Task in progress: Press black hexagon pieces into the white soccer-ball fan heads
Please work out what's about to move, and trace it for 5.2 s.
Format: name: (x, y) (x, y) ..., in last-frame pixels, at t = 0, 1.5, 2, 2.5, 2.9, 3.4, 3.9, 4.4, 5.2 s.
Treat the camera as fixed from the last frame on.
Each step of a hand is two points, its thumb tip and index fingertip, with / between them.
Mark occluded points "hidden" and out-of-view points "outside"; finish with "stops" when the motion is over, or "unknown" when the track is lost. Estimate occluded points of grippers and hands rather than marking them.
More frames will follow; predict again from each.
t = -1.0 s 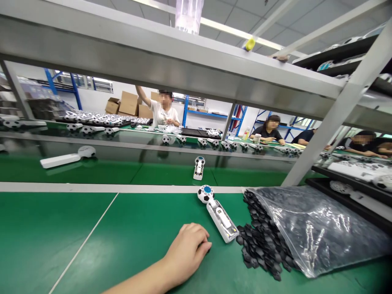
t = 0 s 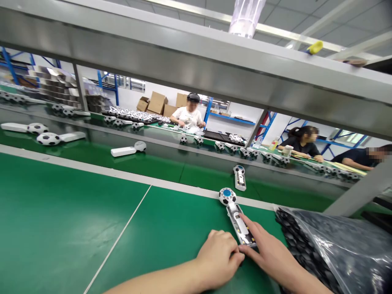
white soccer-ball fan with open handle: (238, 218) (262, 186) stops
white soccer-ball fan with lattice head: (129, 150) (129, 150) (168, 156) (174, 158) (202, 192) (286, 259) (277, 247) (283, 254) (284, 256)
black hexagon piece: hidden (230, 251) (229, 251) (229, 251) (228, 252) (260, 238) (253, 246) (246, 253) (244, 252)
left hand: (243, 256)/(239, 262) (221, 211)/(217, 220) (167, 165)/(158, 157) (169, 163)/(165, 160) (184, 190)/(182, 186) (232, 250)/(229, 218) (248, 257)/(240, 219) (252, 261)/(241, 218) (249, 257)/(245, 227)
right hand: (243, 242)/(239, 214) (231, 248)/(229, 252) unknown

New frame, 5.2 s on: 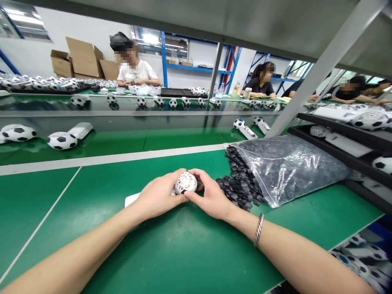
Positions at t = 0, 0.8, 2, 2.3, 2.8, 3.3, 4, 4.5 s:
white soccer-ball fan with lattice head: (164, 192) (168, 184) stops
black hexagon piece: (184, 193) (181, 195) (178, 199) stops
black hexagon piece: hidden hidden (196, 191) (193, 197) (192, 200) stops
left hand: (189, 194)/(189, 172) (195, 196)/(190, 170) (195, 203)/(196, 183) (196, 201)/(195, 182) (198, 206)/(194, 182) (196, 205)/(195, 183) (195, 202)/(194, 186) (198, 208)/(193, 185)
right hand: (187, 194)/(186, 175) (214, 179)/(214, 180) (198, 190)/(195, 192) (195, 198)/(195, 200) (194, 200)/(196, 201) (193, 201)/(197, 200) (191, 199)/(191, 182) (198, 184)/(200, 181)

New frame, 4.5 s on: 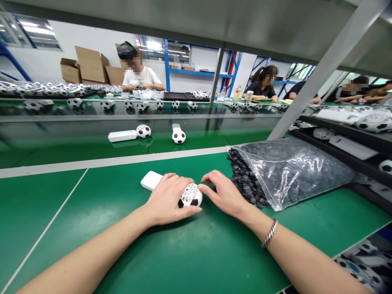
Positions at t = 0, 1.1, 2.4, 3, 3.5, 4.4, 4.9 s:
white soccer-ball fan with lattice head: (173, 189) (178, 187) (190, 180) stops
black hexagon piece: (194, 203) (192, 207) (183, 200) (182, 200) (183, 200) (182, 199) hidden
black hexagon piece: hidden hidden (200, 188) (196, 202) (196, 200) (193, 198) hidden
left hand: (201, 210)/(196, 188) (198, 221)/(200, 184) (198, 200)/(202, 188) (200, 211)/(202, 188) (199, 205)/(202, 188) (196, 202)/(201, 189) (198, 198)/(200, 190)
right hand: (200, 187)/(203, 184) (218, 184)/(218, 186) (202, 190)/(202, 189) (198, 202)/(196, 203) (198, 199)/(199, 200) (195, 195)/(203, 196) (212, 187)/(216, 179)

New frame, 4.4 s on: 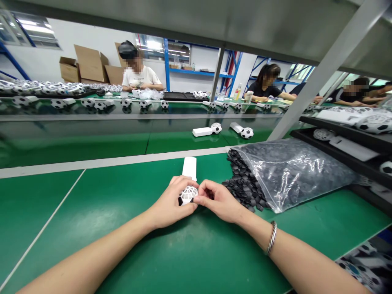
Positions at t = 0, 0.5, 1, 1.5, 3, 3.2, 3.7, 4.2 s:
right hand: (194, 197)/(202, 198) (212, 188)/(215, 180) (217, 187)/(218, 187) (207, 193)/(213, 193) (214, 191)/(213, 191) (213, 189)/(213, 191) (213, 193)/(213, 193) (216, 195)/(213, 194)

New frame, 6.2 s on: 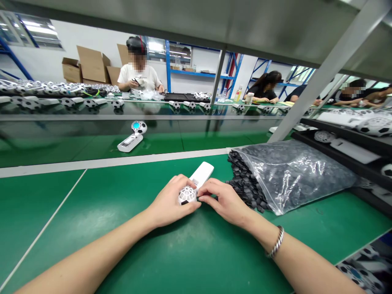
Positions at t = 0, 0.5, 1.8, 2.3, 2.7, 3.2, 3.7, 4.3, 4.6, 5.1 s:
white soccer-ball fan with lattice head: (195, 183) (198, 185) (198, 184) (197, 182) (196, 182) (194, 181) (185, 176) (189, 178) (190, 178) (186, 176)
white soccer-ball fan with blue center: (133, 138) (133, 138) (133, 138) (133, 138) (133, 138) (133, 138) (133, 138) (200, 132) (197, 132) (190, 145)
left hand: (195, 202)/(197, 191) (189, 204)/(196, 194) (191, 205)/(196, 194) (190, 203)/(196, 194) (191, 203)/(195, 194) (189, 204)/(193, 195) (185, 197)/(187, 190) (194, 195)/(196, 194) (192, 199)/(194, 194) (188, 190)/(190, 186)
right hand: (202, 197)/(199, 199) (199, 202)/(197, 203) (196, 200)/(194, 201) (195, 199)/(196, 199) (193, 200)/(197, 199) (192, 201)/(197, 197) (187, 194)/(192, 183) (206, 132)/(205, 133) (206, 133)/(204, 132) (209, 147)/(206, 145)

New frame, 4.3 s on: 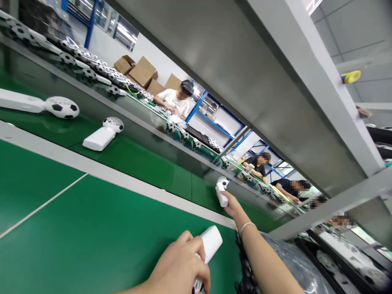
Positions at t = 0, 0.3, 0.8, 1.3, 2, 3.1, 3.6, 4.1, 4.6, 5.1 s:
white soccer-ball fan with lattice head: (203, 256) (203, 257) (201, 252) (193, 229) (195, 231) (194, 232) (193, 233) stops
white soccer-ball fan with blue center: (222, 192) (224, 193) (236, 224) outside outside outside outside outside stops
left hand: outside outside (200, 284)/(203, 277) (182, 244)/(189, 228) (187, 243)/(191, 225) (187, 242)/(188, 228) (183, 243)/(189, 229) (181, 245)/(185, 240) (181, 239)/(188, 219) (182, 239)/(190, 216)
right hand: (221, 189)/(218, 189) (224, 193)/(220, 190) (235, 223)/(227, 213) outside/(230, 273) outside/(229, 282) outside/(221, 287) outside/(220, 284) outside/(221, 288) outside/(221, 285) outside/(220, 285)

